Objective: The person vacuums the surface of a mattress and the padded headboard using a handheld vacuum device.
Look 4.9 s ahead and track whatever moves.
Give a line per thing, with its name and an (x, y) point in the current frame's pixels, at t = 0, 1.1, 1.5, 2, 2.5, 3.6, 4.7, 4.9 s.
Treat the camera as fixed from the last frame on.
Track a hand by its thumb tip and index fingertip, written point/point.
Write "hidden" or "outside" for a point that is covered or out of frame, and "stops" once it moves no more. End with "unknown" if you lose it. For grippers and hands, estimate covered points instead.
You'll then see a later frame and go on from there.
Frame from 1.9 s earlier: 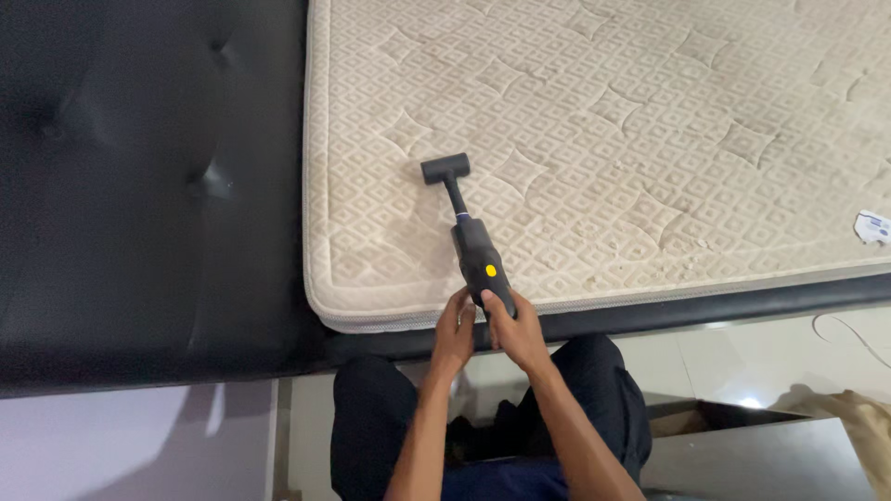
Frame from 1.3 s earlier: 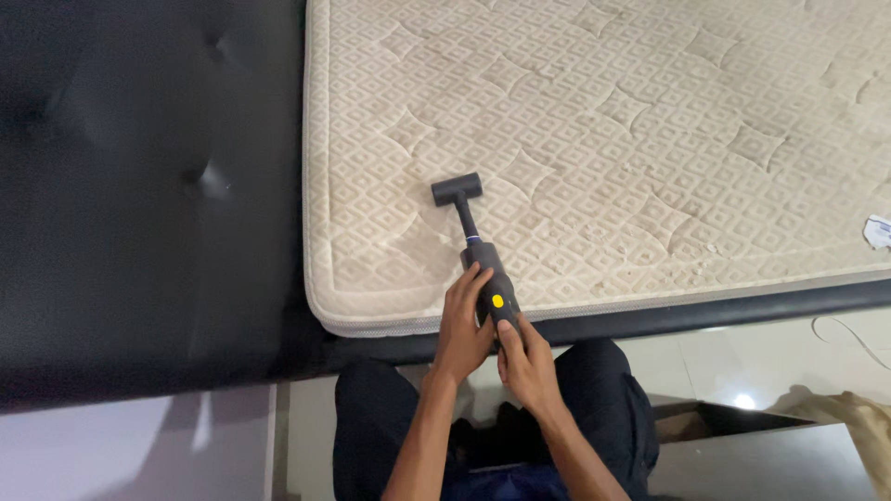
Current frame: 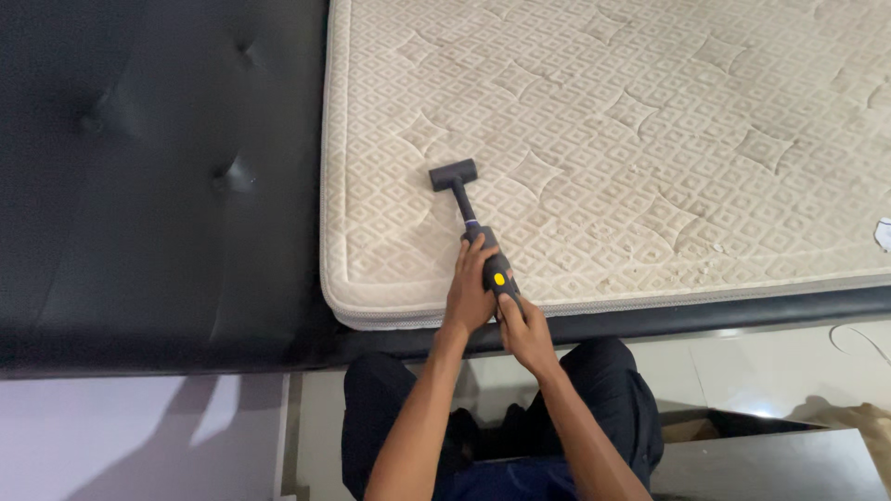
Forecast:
black handheld vacuum with yellow button: (483, 246) (493, 257) (462, 207) (433, 166) (424, 173) (425, 213) (352, 153) (342, 175)
left hand: (504, 277)/(494, 247) (524, 285)/(512, 261) (487, 236)/(479, 210) (456, 189)/(446, 167) (454, 197)/(439, 178) (461, 238)/(445, 221) (379, 192)/(374, 168) (374, 214)/(368, 192)
right hand: (504, 295)/(501, 319) (530, 313)/(522, 335) (498, 255)/(496, 279) (463, 203)/(464, 227) (451, 202)/(454, 233) (450, 249)/(458, 275) (343, 171)/(349, 201) (328, 191)/(333, 224)

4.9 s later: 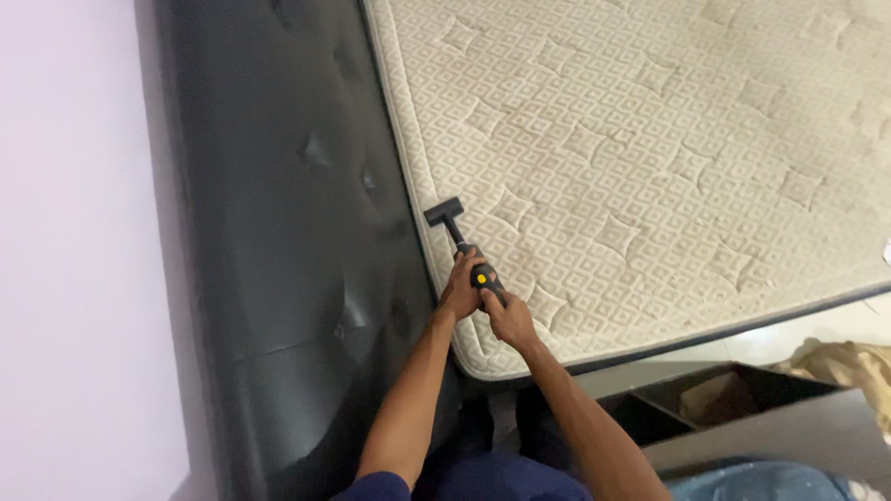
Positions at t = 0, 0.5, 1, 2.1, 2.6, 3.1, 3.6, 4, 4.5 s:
black handheld vacuum with yellow button: (471, 257) (468, 301) (461, 285) (451, 275) (472, 316) (484, 360) (452, 341) (367, 302) (315, 224)
left hand: (492, 279)/(482, 260) (489, 324)/(480, 303) (482, 311)/(473, 288) (471, 299)/(464, 277) (494, 340)/(484, 316) (513, 370)/(500, 346) (482, 375)/(475, 327) (416, 342)/(397, 291) (362, 263)/(343, 209)
right hand: (485, 289)/(484, 308) (480, 343)/(479, 360) (472, 322)/(471, 344) (460, 314)/(458, 328) (483, 357)/(481, 376) (502, 399)/(504, 418) (478, 429)/(480, 429) (404, 397)/(411, 395) (357, 302)/(364, 308)

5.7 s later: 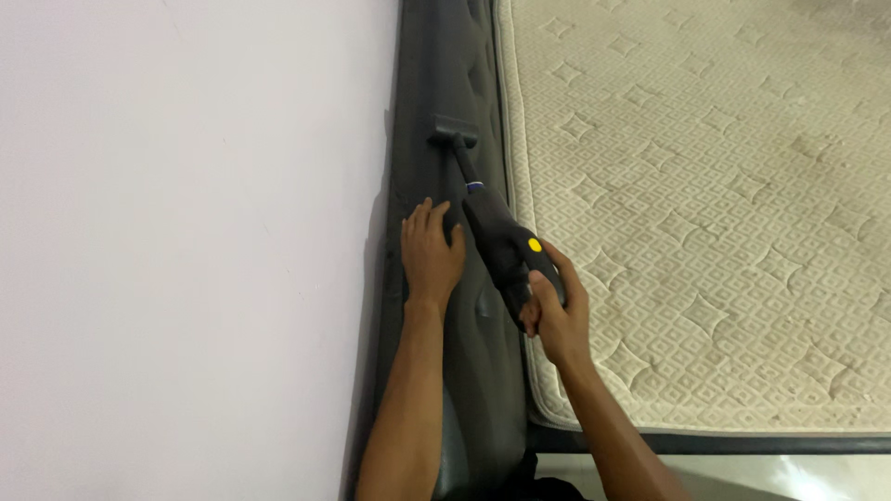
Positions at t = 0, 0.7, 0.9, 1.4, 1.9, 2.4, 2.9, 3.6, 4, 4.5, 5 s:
black handheld vacuum with yellow button: (490, 223) (493, 217) (487, 201) (473, 146) (485, 153) (516, 225) (512, 226) (478, 151) (462, 126) (501, 206) (503, 221)
left hand: (456, 226)/(444, 204) (458, 228)/(447, 210) (456, 227)/(444, 209) (454, 222)/(442, 206) (451, 222)/(442, 208) (459, 226)/(450, 212) (458, 227)/(448, 214) (450, 223)/(441, 210) (450, 225)/(441, 214) (463, 232)/(453, 220) (456, 203)/(438, 178)
right hand: (535, 273)/(538, 243) (533, 268)/(536, 235) (526, 245)/(528, 217) (495, 184)/(503, 158) (514, 187)/(519, 162) (556, 274)/(560, 241) (555, 275)/(558, 243) (511, 183)/(517, 160) (489, 157)/(497, 136) (553, 246)/(548, 221) (563, 267)/(556, 239)

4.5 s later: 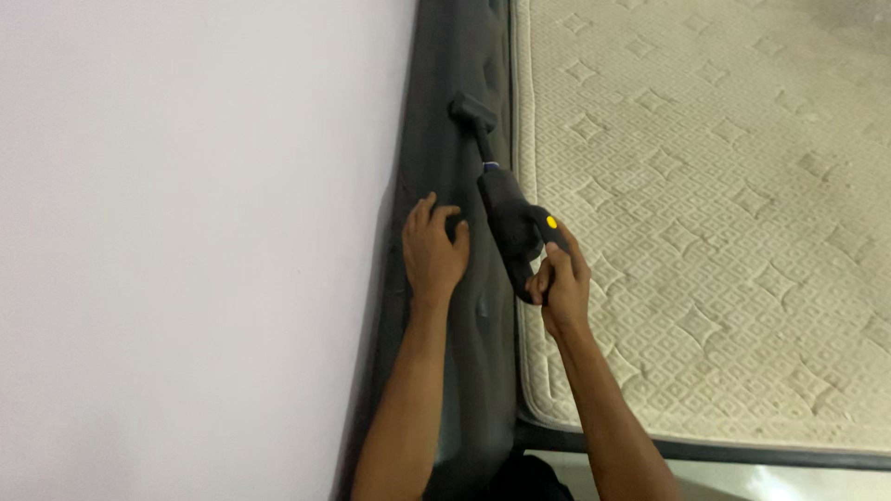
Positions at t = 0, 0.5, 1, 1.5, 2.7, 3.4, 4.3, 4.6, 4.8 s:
black handheld vacuum with yellow button: (503, 200) (504, 216) (489, 188) (484, 155) (494, 198) (494, 137) (512, 223) (511, 213) (511, 195)
left hand: (462, 224)/(453, 211) (458, 194)/(442, 167) (441, 180)/(427, 150) (435, 189)/(420, 159) (441, 182)/(424, 153) (447, 184)/(430, 158) (448, 182)/(432, 151) (451, 184)/(434, 155) (455, 185)/(438, 155)
right hand: (552, 245)/(550, 219) (561, 267)/(556, 238) (539, 231)/(539, 208) (533, 192)/(527, 171) (549, 242)/(543, 219) (539, 166)/(534, 152) (576, 264)/(563, 244) (575, 252)/(562, 233) (572, 234)/(560, 216)

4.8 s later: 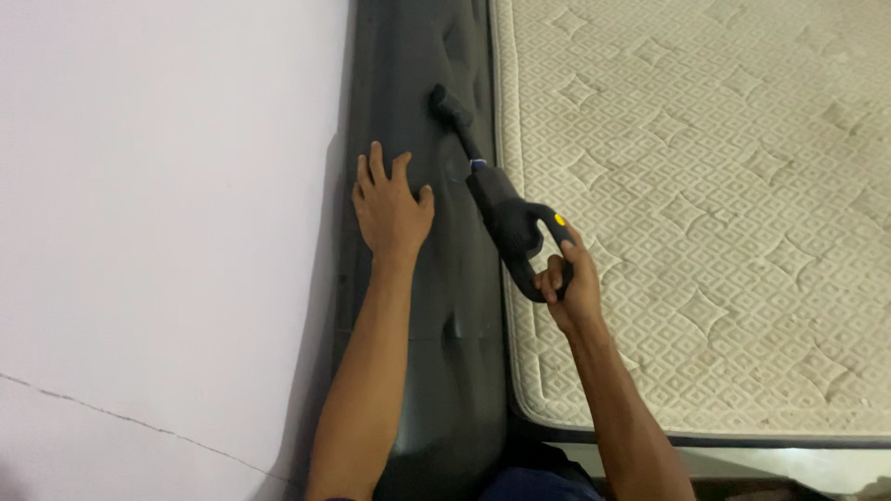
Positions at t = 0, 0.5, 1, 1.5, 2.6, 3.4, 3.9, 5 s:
black handheld vacuum with yellow button: (494, 196) (487, 149) (492, 189) (488, 264) (499, 317) (495, 246) (508, 299) (501, 256)
left hand: (425, 190)/(401, 155) (427, 192)/(405, 161) (421, 191)/(399, 157) (438, 210)/(421, 183) (517, 384)/(487, 312) (500, 238)/(480, 234) (515, 296)/(491, 284) (508, 250)/(493, 248)
right hand: (569, 244)/(554, 217) (555, 188)/(544, 168) (564, 233)/(551, 209) (566, 313)/(549, 284) (575, 371)/(560, 337) (559, 286)/(549, 262) (581, 350)/(567, 321) (564, 291)/(551, 271)

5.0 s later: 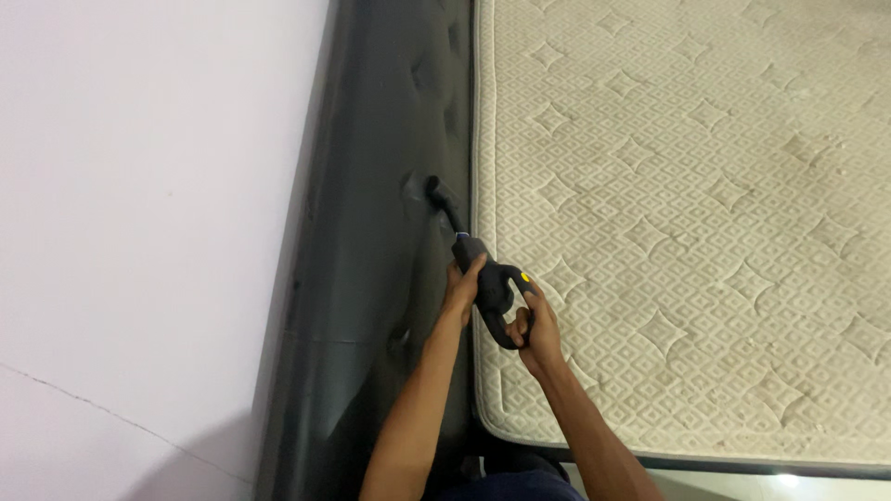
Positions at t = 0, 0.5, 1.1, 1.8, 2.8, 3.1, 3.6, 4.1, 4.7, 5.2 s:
black handheld vacuum with yellow button: (475, 260) (477, 279) (479, 349) (475, 289) (472, 320) (480, 352) (476, 317) (466, 275) (469, 333) (471, 354)
left hand: (482, 255)/(471, 253) (486, 273)/(473, 269) (491, 346)/(478, 331) (483, 286)/(475, 277) (484, 319)/(470, 302) (492, 352)/(469, 335) (486, 313)/(476, 301) (474, 274)/(461, 269) (481, 330)/(462, 319) (483, 354)/(470, 338)
right hand: (530, 294)/(520, 275) (532, 318)/(523, 297) (548, 405)/(536, 372) (536, 333)/(530, 307) (540, 373)/(530, 343) (552, 411)/(542, 376) (543, 364)/(530, 335) (520, 319)/(514, 293) (534, 385)/(524, 355) (538, 410)/(528, 378)

